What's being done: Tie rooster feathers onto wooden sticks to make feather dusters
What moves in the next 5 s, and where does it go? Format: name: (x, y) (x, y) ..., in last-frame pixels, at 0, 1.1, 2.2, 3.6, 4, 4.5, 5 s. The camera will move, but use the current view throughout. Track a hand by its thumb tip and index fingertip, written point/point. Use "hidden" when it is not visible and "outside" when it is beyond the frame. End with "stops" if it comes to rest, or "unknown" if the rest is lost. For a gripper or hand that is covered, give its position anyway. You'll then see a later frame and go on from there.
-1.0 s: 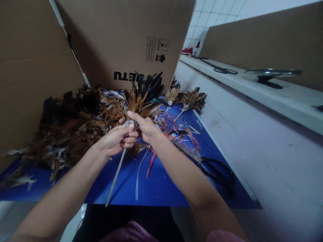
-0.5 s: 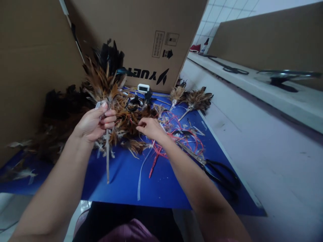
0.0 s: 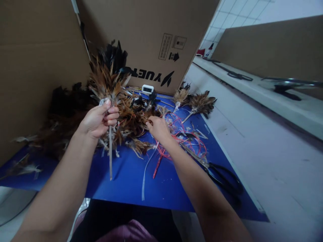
feather duster with brown and black feathers on a stick: (108, 96) (106, 94) (112, 99) (116, 101) (128, 106) (134, 110) (136, 109)
small tuft of brown feathers: (145, 120) (149, 109) (147, 117) (156, 109) (151, 104) (143, 109) (142, 109)
left hand: (112, 102)/(110, 107) (112, 103)/(105, 106) (118, 103)/(111, 109) (124, 108)/(116, 112) (135, 114)/(131, 120) (137, 116)/(134, 123) (141, 115)/(136, 124)
right hand: (148, 123)/(148, 124) (142, 112)/(142, 114) (146, 122)/(147, 120) (155, 114)/(156, 116) (141, 108)/(144, 114) (137, 115)/(143, 117) (137, 117)/(143, 119)

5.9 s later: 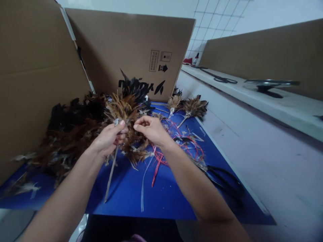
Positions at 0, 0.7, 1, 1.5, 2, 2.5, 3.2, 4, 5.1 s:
feather duster with brown and black feathers on a stick: (121, 117) (76, 108) (70, 111) (89, 112) (90, 113) (104, 110) (105, 117) (107, 119) (114, 119)
small tuft of brown feathers: hidden hidden hidden hidden (130, 129) (132, 124) (133, 136) (144, 131) (120, 116)
left hand: (129, 122)/(122, 129) (84, 115)/(75, 123) (80, 120)/(68, 129) (96, 119)/(86, 127) (99, 119)/(89, 128) (110, 115)/(104, 123) (110, 121)/(104, 128) (118, 122)/(111, 133) (123, 132)/(117, 133)
right hand: (134, 127)/(135, 126) (106, 149)/(96, 142) (111, 135)/(105, 133) (126, 133)/(122, 131) (133, 125)/(128, 126) (140, 120)/(135, 118) (142, 131)/(141, 133) (140, 140)/(142, 139) (114, 125)/(122, 125)

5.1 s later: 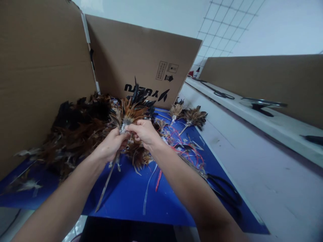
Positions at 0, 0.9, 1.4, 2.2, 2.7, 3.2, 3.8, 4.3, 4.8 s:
feather duster with brown and black feathers on a stick: (126, 122) (127, 121) (135, 122) (147, 127) (146, 130) (138, 132) (122, 118) (116, 116) (126, 123)
small tuft of brown feathers: (132, 120) (132, 119) (139, 119) hidden hidden hidden hidden hidden hidden
small tuft of brown feathers: hidden hidden hidden hidden hidden hidden (143, 142) (141, 141) (151, 122)
left hand: (134, 135)/(128, 136) (134, 129)/(129, 135) (140, 132)/(131, 137) (144, 131)/(145, 134) (148, 132)/(144, 137) (144, 137)/(141, 141) (125, 121)/(121, 128) (120, 119)/(116, 125) (133, 127)/(127, 133)
right hand: (126, 127)/(134, 129) (127, 130)/(132, 128) (127, 125)/(128, 131) (143, 120)/(136, 125) (141, 124)/(136, 128) (135, 127)/(129, 132) (142, 128)/(140, 126) (147, 141)/(145, 141) (148, 124)/(152, 125)

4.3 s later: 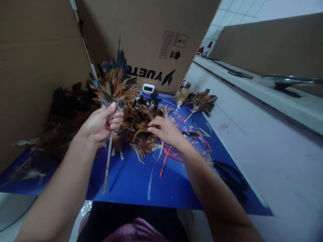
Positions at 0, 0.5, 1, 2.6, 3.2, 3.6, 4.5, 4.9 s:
feather duster with brown and black feathers on a stick: (113, 101) (125, 109) (133, 112) (141, 110) (135, 116) (132, 119) (130, 122) (133, 123)
small tuft of brown feathers: (143, 129) (153, 107) (145, 111) hidden hidden hidden hidden hidden
white plastic tying strip: (152, 172) (152, 172) (152, 172) (152, 172) (152, 172) (152, 172) (154, 133) (146, 133)
left hand: (118, 105)/(113, 112) (133, 113)/(128, 120) (139, 116)/(139, 125) (140, 126)/(135, 123) unknown
right hand: (149, 129)/(147, 129) (150, 109)/(156, 110) (139, 113)/(141, 112) (173, 138)/(171, 137) (180, 144)/(173, 143) (170, 152)/(165, 151) (163, 132)/(160, 131) (153, 128)/(149, 129)

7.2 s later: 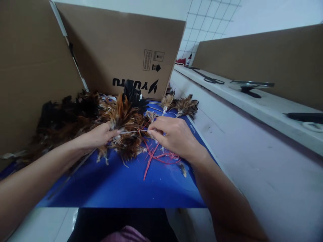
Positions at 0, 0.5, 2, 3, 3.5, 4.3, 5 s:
feather duster with brown and black feathers on a stick: hidden (121, 130) (133, 123) (128, 130) (134, 144) (121, 156) (103, 130)
white plastic tying strip: (137, 131) (139, 138) (131, 137) (134, 141) (140, 141) (139, 149) hidden
red plastic string: (152, 155) (152, 155) (152, 155) (152, 155) (170, 151) (168, 162) (157, 156)
right hand: (150, 130)/(150, 132) (156, 137)/(157, 141) (132, 138)/(131, 143) (140, 146)/(139, 152) (143, 135)/(144, 139) (154, 147)/(145, 140) unknown

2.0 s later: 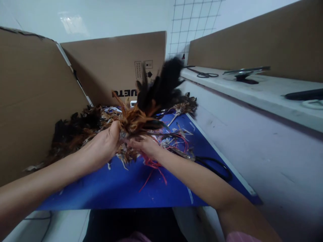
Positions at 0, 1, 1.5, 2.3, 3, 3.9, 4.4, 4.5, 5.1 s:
feather duster with brown and black feathers on a stick: (124, 128) (125, 136) (130, 147) (118, 159) (99, 137) (114, 136) (114, 140) (115, 140) (119, 141)
white plastic tying strip: (126, 141) (128, 144) (131, 142) (132, 151) hidden (118, 144) (118, 148) (118, 148) (122, 146)
red plastic string: (153, 167) (153, 167) (165, 150) (163, 160) (151, 156) stops
left hand: (121, 135)/(122, 135) (119, 143)/(122, 139) (124, 147)/(126, 147) (106, 154)/(120, 159) (104, 146)/(102, 147) (120, 139)/(114, 143) (120, 142)/(115, 147) (120, 143)/(116, 148) (125, 144)/(122, 148)
right hand: (126, 142)/(128, 147) (133, 147)/(133, 154) (132, 137)/(134, 140) (144, 147)/(138, 142) unknown

